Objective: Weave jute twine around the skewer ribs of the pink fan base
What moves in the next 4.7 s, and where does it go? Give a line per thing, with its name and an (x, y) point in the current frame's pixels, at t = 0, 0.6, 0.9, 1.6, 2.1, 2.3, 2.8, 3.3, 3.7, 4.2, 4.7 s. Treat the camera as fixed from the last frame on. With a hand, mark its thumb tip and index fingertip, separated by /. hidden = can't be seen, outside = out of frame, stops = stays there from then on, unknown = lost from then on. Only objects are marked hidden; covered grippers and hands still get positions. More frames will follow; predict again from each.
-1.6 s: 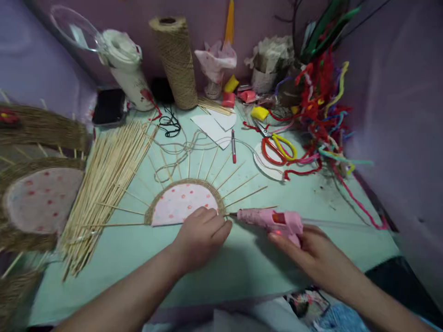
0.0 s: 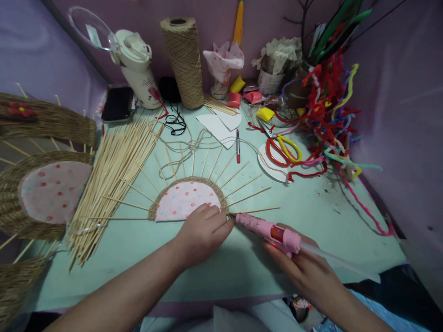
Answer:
pink hot glue gun: (276, 235) (276, 234) (276, 235) (274, 238) (308, 251) (326, 250) (364, 240) (341, 219) (333, 227) (343, 241) (343, 241)
left hand: (228, 223)/(230, 227) (229, 224)/(230, 227) (228, 224)/(230, 225) (229, 224)/(230, 225) (230, 224)/(231, 224) (232, 221)/(233, 222) (231, 206)/(232, 212) (229, 204)/(230, 211) (226, 204)/(229, 211) (227, 204)/(230, 208) (223, 204)/(233, 204)
right hand: (271, 240)/(266, 248) (268, 245)/(268, 250) (268, 245)/(267, 251) (272, 252)/(262, 250) (289, 250)/(271, 220) (300, 246)/(287, 216) (334, 237)/(323, 209) (331, 230)/(333, 215) (315, 233)/(324, 214) (241, 215)/(236, 212) (278, 217)/(274, 209)

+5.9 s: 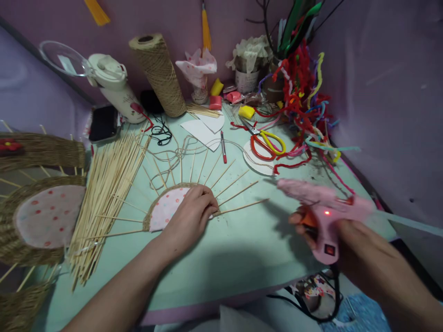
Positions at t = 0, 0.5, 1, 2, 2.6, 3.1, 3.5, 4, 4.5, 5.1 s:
pink hot glue gun: (325, 207) (259, 207) (257, 206) (255, 206) (274, 209) (331, 198) (326, 204) (321, 208) stops
pink fan base with skewer ribs: (177, 205) (177, 205) (177, 205) (175, 206) (175, 206) (177, 207) (176, 207) (174, 208) (170, 208) (40, 138)
left hand: (214, 204)/(217, 212) (213, 205)/(217, 213) (213, 206)/(217, 213) (211, 206)/(216, 214) (213, 204)/(217, 212) (215, 205)/(218, 212) (214, 206)/(218, 208) (216, 206)/(219, 212) (218, 222)/(221, 213) (38, 123)/(46, 108)
right hand: (329, 218)/(297, 218) (260, 215)/(258, 230) (259, 214)/(262, 232) (258, 215)/(263, 233) (274, 216)/(272, 234) (324, 210)/(319, 199) (321, 218)/(327, 191) (232, 211)/(231, 213) (234, 209)/(232, 213) unknown

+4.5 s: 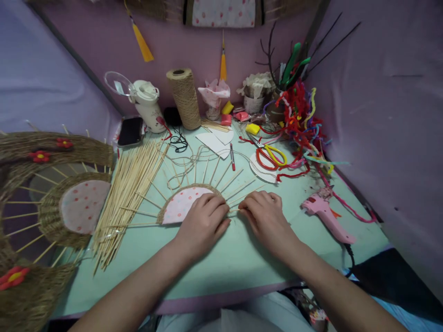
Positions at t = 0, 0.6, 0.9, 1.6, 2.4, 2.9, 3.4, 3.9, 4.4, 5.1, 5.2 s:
pink fan base with skewer ribs: (188, 203) (148, 136) (100, 132) (161, 134) (196, 158) (192, 163) (192, 159) (188, 163) (185, 163) (186, 163) (194, 157)
left hand: (229, 217)/(232, 210) (151, 128)/(155, 121) (20, 46)/(32, 46) (71, 102)/(83, 110) (128, 178)/(114, 168) (126, 179)/(113, 174) (127, 180)/(111, 166) (130, 177)/(115, 169) (123, 176)/(127, 174) (134, 171)/(139, 166) (133, 171)/(144, 168)
right hand: (242, 208)/(241, 211) (211, 152)/(201, 143) (174, 165)/(174, 166) (188, 174)/(187, 165) (217, 168)/(222, 156) (214, 172)/(220, 160) (216, 166)/(220, 155) (210, 171)/(216, 159) (209, 171)/(214, 160) (208, 169)/(211, 160) (212, 165)/(216, 158)

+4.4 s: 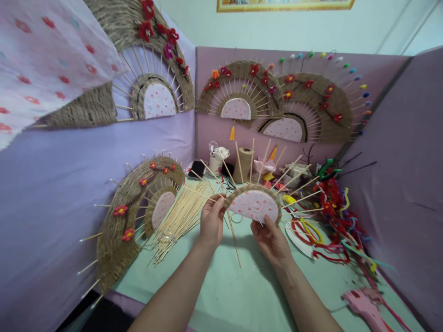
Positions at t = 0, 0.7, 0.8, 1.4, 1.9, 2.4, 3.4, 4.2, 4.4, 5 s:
pink fan base with skewer ribs: (253, 204) (250, 204) (255, 202) (252, 201) (245, 203) (273, 193) (273, 192) (247, 198) (246, 201) (219, 187)
loose length of jute twine: (236, 217) (236, 217) (236, 217) (236, 217) (236, 217) (236, 217) (236, 217) hidden hidden (243, 207)
left hand: (224, 198)/(222, 197) (224, 197)/(223, 195) (220, 196)/(224, 197) (224, 197)/(227, 202) (237, 207)/(238, 201) (230, 203)/(226, 199) (202, 212)/(201, 211) (232, 198)/(238, 195) (232, 199)/(238, 196) (201, 190)/(208, 182)
right hand: (266, 216)/(267, 210) (264, 214)/(265, 209) (268, 212)/(269, 209) (268, 211)/(268, 208) (265, 212)/(263, 209) (297, 206)/(295, 206) (301, 206)/(299, 205) (274, 208)/(270, 206) (275, 208)/(270, 207) (261, 215)/(262, 211)

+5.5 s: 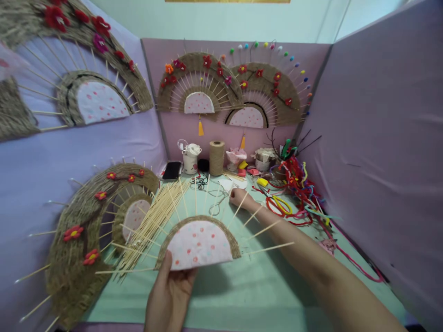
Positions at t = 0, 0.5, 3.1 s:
pink fan base with skewer ribs: (199, 243) (211, 285) (214, 259)
loose length of jute twine: (219, 199) (262, 150) hidden
left hand: (173, 253)/(173, 236) (189, 275)/(189, 261) (219, 157)/(220, 158)
right hand: (227, 195)/(230, 194) (260, 148)/(260, 147) unknown

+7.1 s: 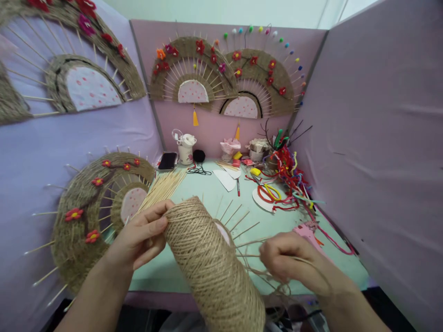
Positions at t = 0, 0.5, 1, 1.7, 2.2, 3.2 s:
pink fan base with skewer ribs: (221, 234) (209, 236) (208, 204) (213, 203) stops
jute twine spool: (213, 269) (195, 274) (176, 278) (181, 236) (186, 209) (172, 227)
right hand: (271, 264)/(288, 282) (222, 264)/(223, 249) (223, 210)/(221, 212) (336, 202)/(330, 207) (266, 294)/(256, 280) (257, 171)/(251, 159)

